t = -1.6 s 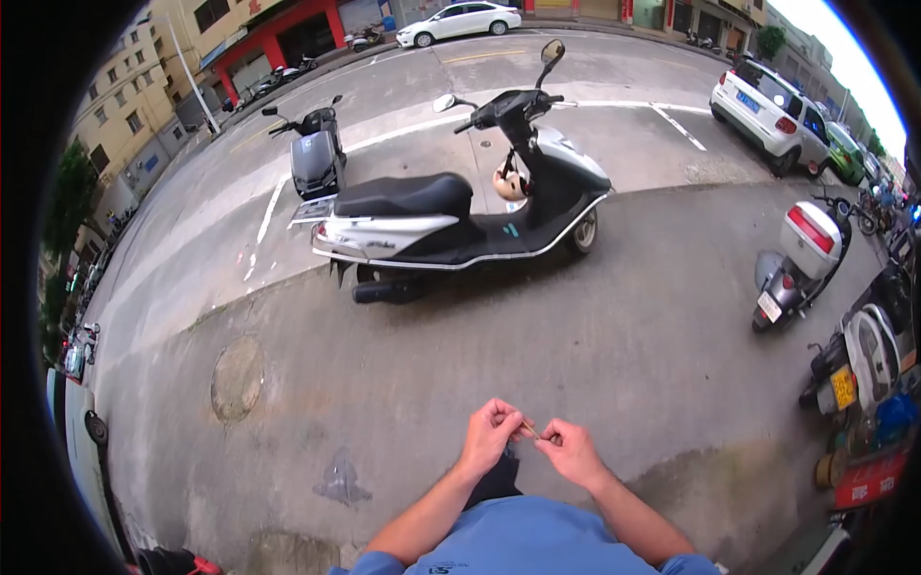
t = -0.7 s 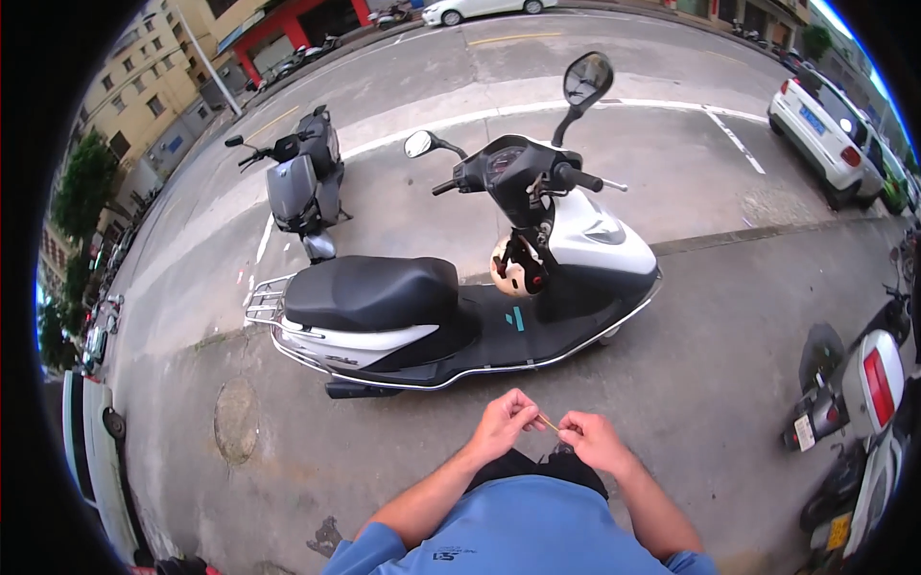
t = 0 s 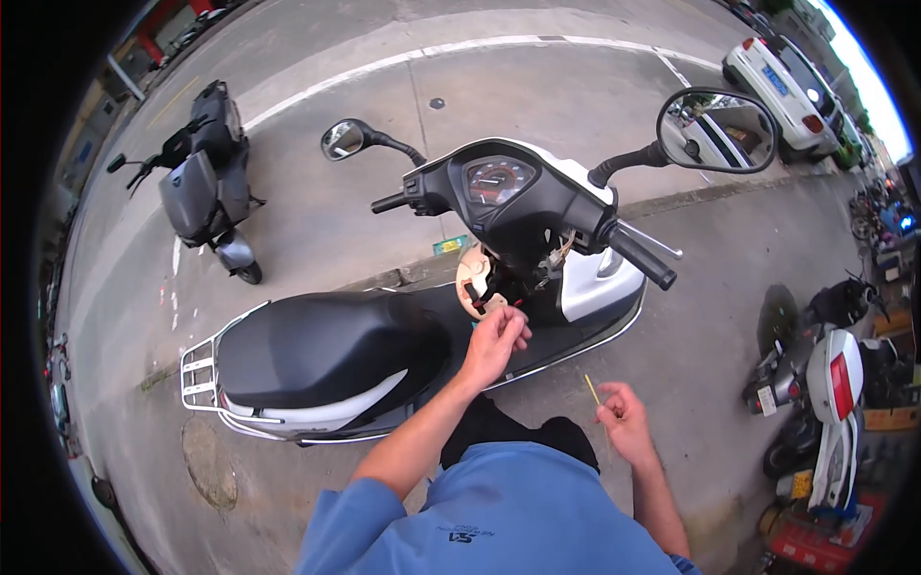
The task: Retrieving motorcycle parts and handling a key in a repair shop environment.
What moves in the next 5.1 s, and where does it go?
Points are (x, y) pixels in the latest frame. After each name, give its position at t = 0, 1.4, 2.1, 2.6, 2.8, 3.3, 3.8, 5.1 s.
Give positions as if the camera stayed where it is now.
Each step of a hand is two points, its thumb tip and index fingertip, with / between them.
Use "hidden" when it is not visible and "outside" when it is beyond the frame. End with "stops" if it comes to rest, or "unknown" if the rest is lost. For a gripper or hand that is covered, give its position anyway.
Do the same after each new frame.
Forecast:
short yellow wire: (593, 391) (583, 340) (579, 338) (576, 337) (577, 338) (588, 317) (592, 310) (575, 311)
left hand: (521, 318)/(524, 323) (572, 263)/(576, 270) (571, 263)/(573, 270) (571, 268)/(567, 267) stops
right hand: (599, 410)/(596, 402) (584, 288)/(571, 307) (582, 283)/(567, 300) (580, 283)/(566, 298) (579, 283)/(566, 299) (589, 353)/(591, 331) (608, 336)/(604, 327) (583, 298)/(586, 305)

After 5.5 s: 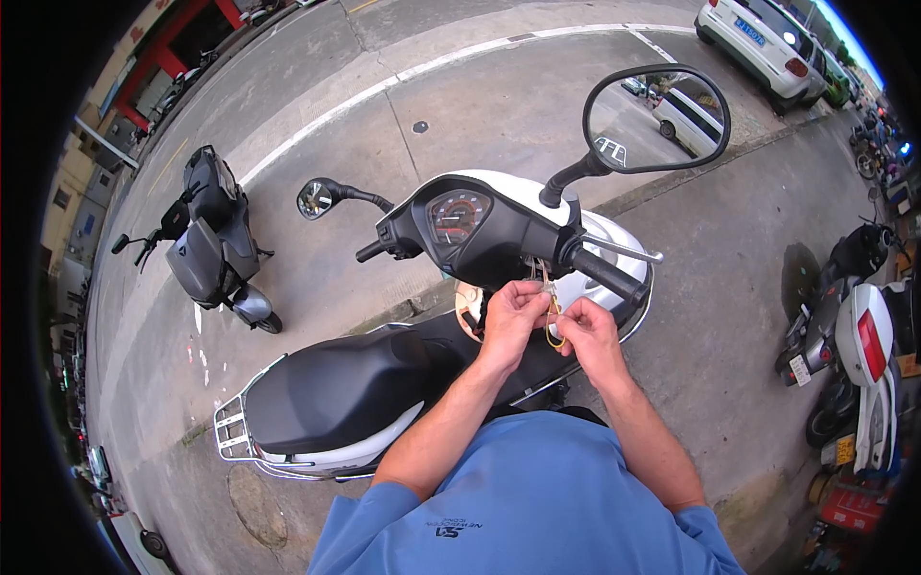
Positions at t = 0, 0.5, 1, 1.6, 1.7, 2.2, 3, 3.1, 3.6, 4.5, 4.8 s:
short yellow wire: (554, 336) (551, 331) (547, 331) (523, 318) stops
left hand: (545, 294)/(542, 288) (543, 292)/(541, 287) (541, 293)/(538, 288) (506, 303)/(504, 298) (518, 304)/(510, 298) (529, 301)/(519, 297) (521, 307)/(514, 301) (515, 311)/(511, 305) (493, 324)/(492, 320) (384, 252)/(374, 251) (389, 247)/(371, 233)
right hand: (560, 321)/(564, 326) (557, 310)/(558, 317) (555, 308)/(558, 314) (553, 305)/(553, 311) (554, 304)/(553, 309) (578, 329)/(578, 331) (634, 292)/(640, 272) (621, 294)/(626, 272) (614, 299)/(624, 271) stops

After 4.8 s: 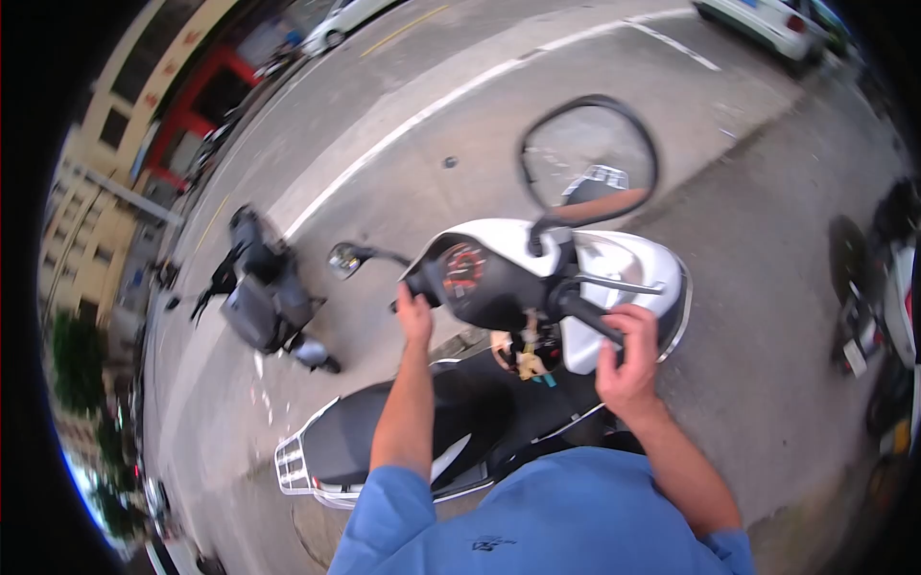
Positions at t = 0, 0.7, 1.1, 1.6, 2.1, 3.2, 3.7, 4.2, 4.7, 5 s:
left hand: (419, 296)/(402, 284) (411, 301)/(399, 284) (432, 309)/(407, 287) (439, 311)/(414, 286) (478, 342)/(475, 329) (540, 330)/(547, 321) (543, 328)/(550, 324) (532, 325)/(542, 324) (527, 326)/(536, 315) (541, 331)/(550, 318)
right hand: (613, 343)/(615, 320) (602, 346)/(608, 324) (616, 340)/(618, 319) (625, 338)/(630, 316) (630, 335)/(648, 303) (552, 358)/(558, 349) (555, 356)/(554, 358) (566, 347)/(564, 345) (568, 347)/(567, 341) (558, 347)/(555, 337)

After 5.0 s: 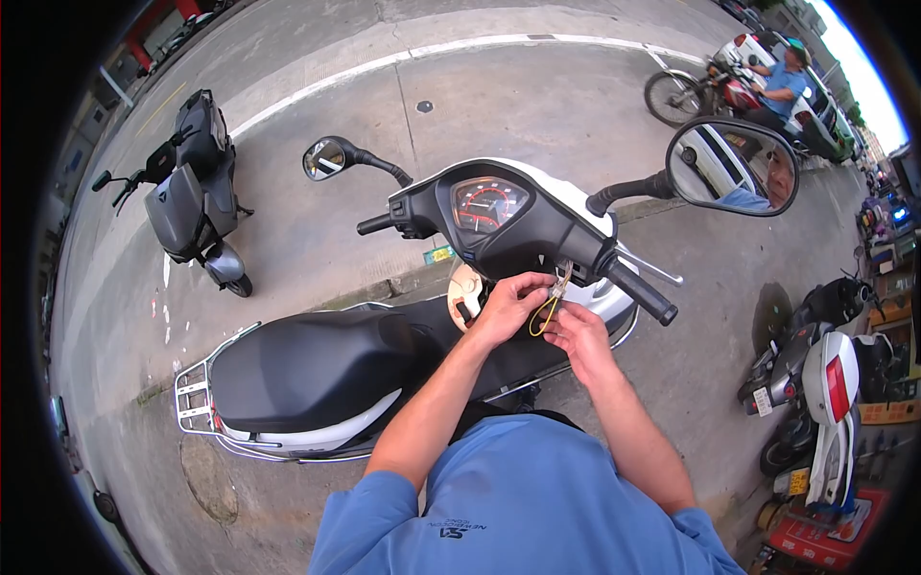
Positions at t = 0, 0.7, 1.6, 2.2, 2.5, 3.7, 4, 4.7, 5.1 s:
short yellow wire: (543, 318) (549, 320) (539, 317) (545, 328) (550, 331) (568, 331) (572, 329) (581, 324) (582, 323)
right hand: (562, 312)/(555, 302) (569, 307)/(560, 303) (563, 326)/(551, 325) (558, 323)/(551, 323) (560, 321)/(556, 324) (566, 317)/(564, 317) (566, 315)/(562, 318) (576, 311)/(570, 316) (575, 311)/(570, 312)

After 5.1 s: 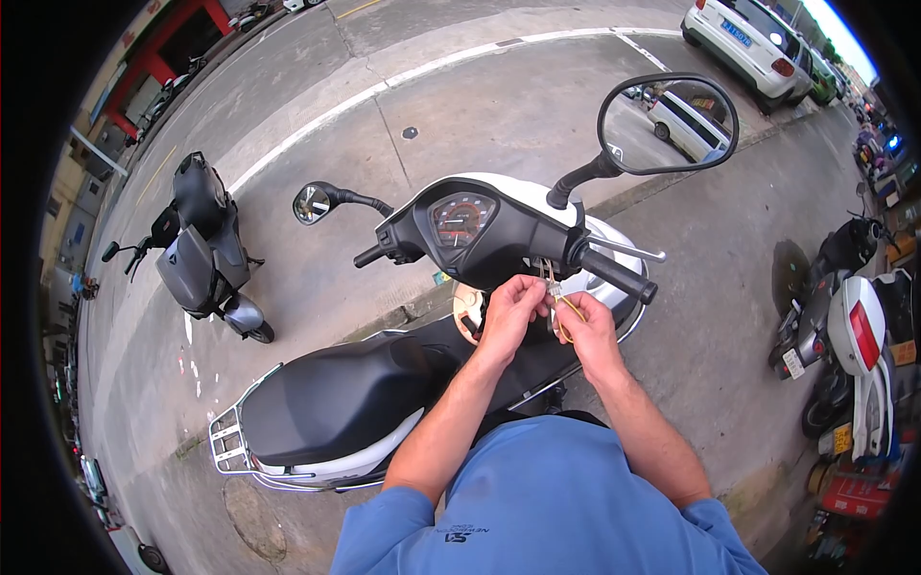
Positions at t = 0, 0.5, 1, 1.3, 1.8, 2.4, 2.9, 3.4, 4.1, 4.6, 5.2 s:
short yellow wire: (570, 316) (534, 319) (534, 319) (534, 319) (534, 319) (534, 319) (534, 319) (534, 319) (534, 319) (544, 321) (541, 326)
left hand: (541, 285)/(547, 288) (518, 295)/(526, 294) (592, 340)/(596, 336) (580, 288)/(594, 286) (571, 274)/(590, 281) (573, 272)/(589, 282) (577, 290)/(592, 297) (565, 343)/(574, 352) (502, 319)/(511, 317) (534, 284)/(540, 278) (544, 282)/(546, 283)
right hand: (559, 305)/(556, 307) (578, 318)/(577, 311) (619, 287)/(628, 251) (619, 286)/(629, 261) (621, 283)/(629, 255) (621, 284)/(628, 256) (618, 284)/(627, 259) (618, 284)/(624, 258) (582, 321)/(581, 309) (546, 314)/(546, 316) (551, 311)/(549, 315)

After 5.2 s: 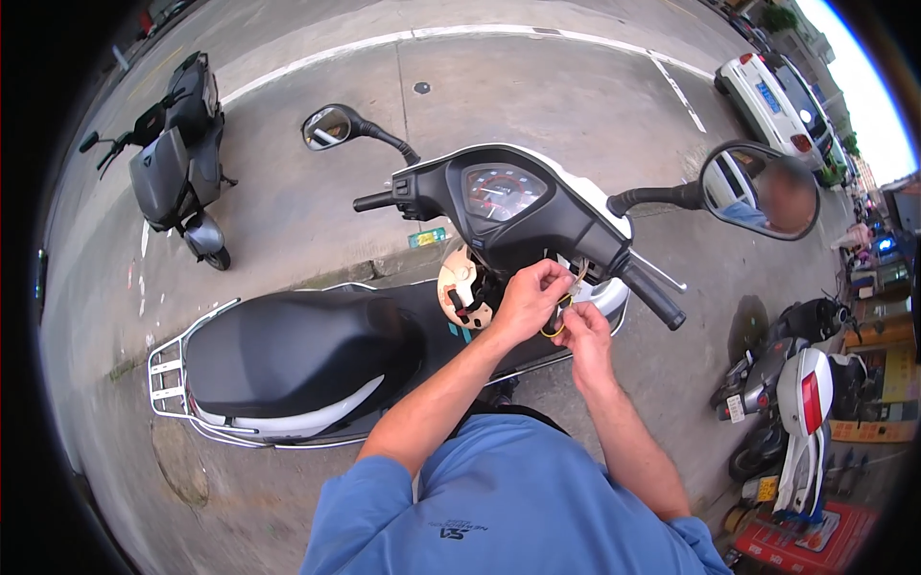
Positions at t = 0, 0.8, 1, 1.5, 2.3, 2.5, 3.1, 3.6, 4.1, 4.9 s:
short yellow wire: (554, 322) (542, 321) (543, 323) (554, 327) (572, 323) (572, 323) (572, 323) (577, 333) stops
left hand: (570, 279)/(568, 280) (550, 278)/(548, 283) (546, 277)/(544, 282) (552, 284)/(552, 284) (395, 207)/(395, 212) (405, 185)/(418, 189) (405, 183)/(415, 191) (406, 195)/(419, 197) (404, 195)/(417, 196) (397, 189)/(414, 192)
right hand: (569, 309)/(566, 313) (547, 307)/(543, 311) (548, 302)/(543, 307) (560, 304)/(555, 308) (578, 298)/(574, 303) (580, 298)/(575, 302) (578, 297)/(576, 302) (590, 310)/(587, 317) (594, 316)/(593, 323) (586, 316)/(580, 321)

